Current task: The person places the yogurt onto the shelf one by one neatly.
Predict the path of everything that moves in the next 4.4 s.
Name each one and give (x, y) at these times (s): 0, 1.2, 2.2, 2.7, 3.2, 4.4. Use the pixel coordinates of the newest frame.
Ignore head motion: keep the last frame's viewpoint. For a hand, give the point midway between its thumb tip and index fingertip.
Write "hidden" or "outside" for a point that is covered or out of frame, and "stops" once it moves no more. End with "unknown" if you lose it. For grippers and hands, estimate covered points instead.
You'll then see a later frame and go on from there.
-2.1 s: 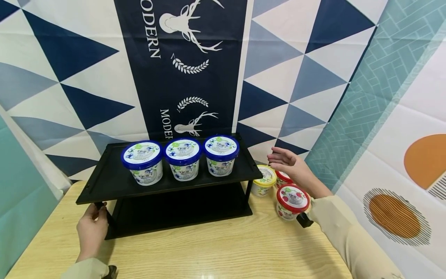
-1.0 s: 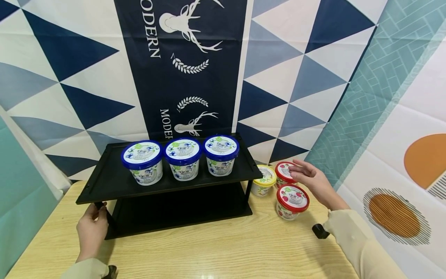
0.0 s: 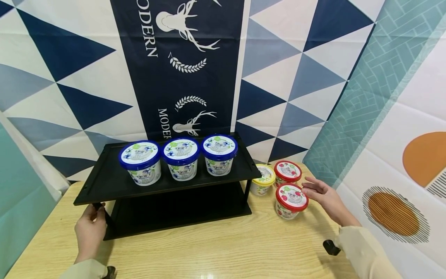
right hand: (312, 184) (309, 198) (301, 202) stops

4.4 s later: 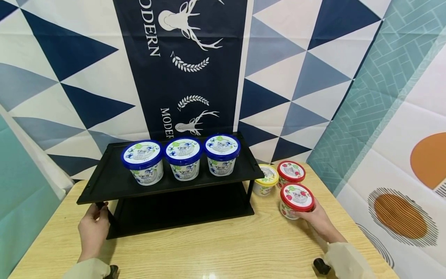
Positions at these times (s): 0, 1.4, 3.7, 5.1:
red-lidded yogurt cup: (296, 201) (294, 199) (267, 204) (251, 206)
right hand: (304, 200) (303, 198) (275, 201) (260, 202)

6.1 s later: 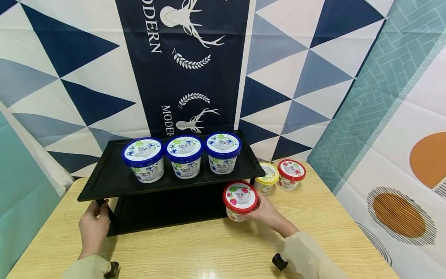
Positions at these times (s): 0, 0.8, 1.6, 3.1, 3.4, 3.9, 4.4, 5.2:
red-lidded yogurt cup: (240, 201) (237, 201) (228, 200) (204, 199) (200, 199) (191, 200) (185, 200) (177, 201)
right hand: (250, 201) (247, 200) (238, 199) (213, 195) (208, 195) (200, 195) (195, 196) (186, 195)

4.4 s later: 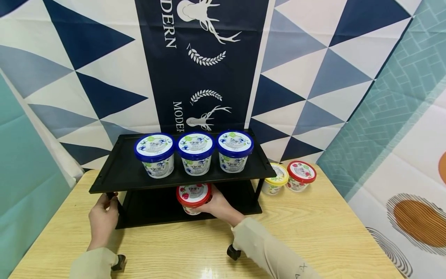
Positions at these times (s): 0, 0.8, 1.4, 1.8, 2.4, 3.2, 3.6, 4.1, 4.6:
red-lidded yogurt cup: (194, 198) (186, 198) (181, 198) (179, 198) (175, 199) (169, 199) (168, 199) (164, 200) (159, 200)
right hand: (203, 193) (195, 193) (190, 193) (188, 193) (183, 194) (177, 194) (176, 194) (172, 195) (168, 195)

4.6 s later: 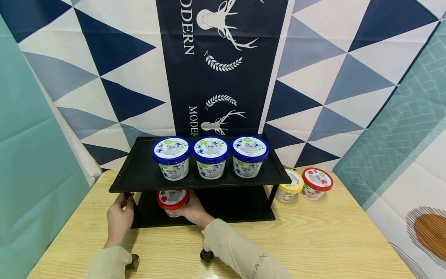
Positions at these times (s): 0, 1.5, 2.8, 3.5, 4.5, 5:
right hand: (181, 197) (180, 195) (198, 197) (219, 196) (239, 200) (250, 201)

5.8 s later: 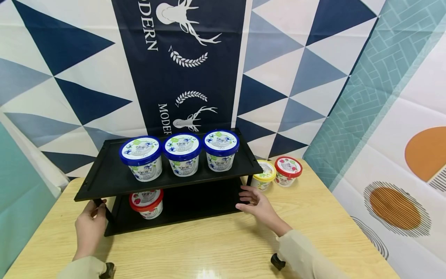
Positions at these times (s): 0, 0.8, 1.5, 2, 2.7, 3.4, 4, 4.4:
right hand: (247, 195) (274, 195) (283, 186) (282, 182) (277, 179) (271, 178) stops

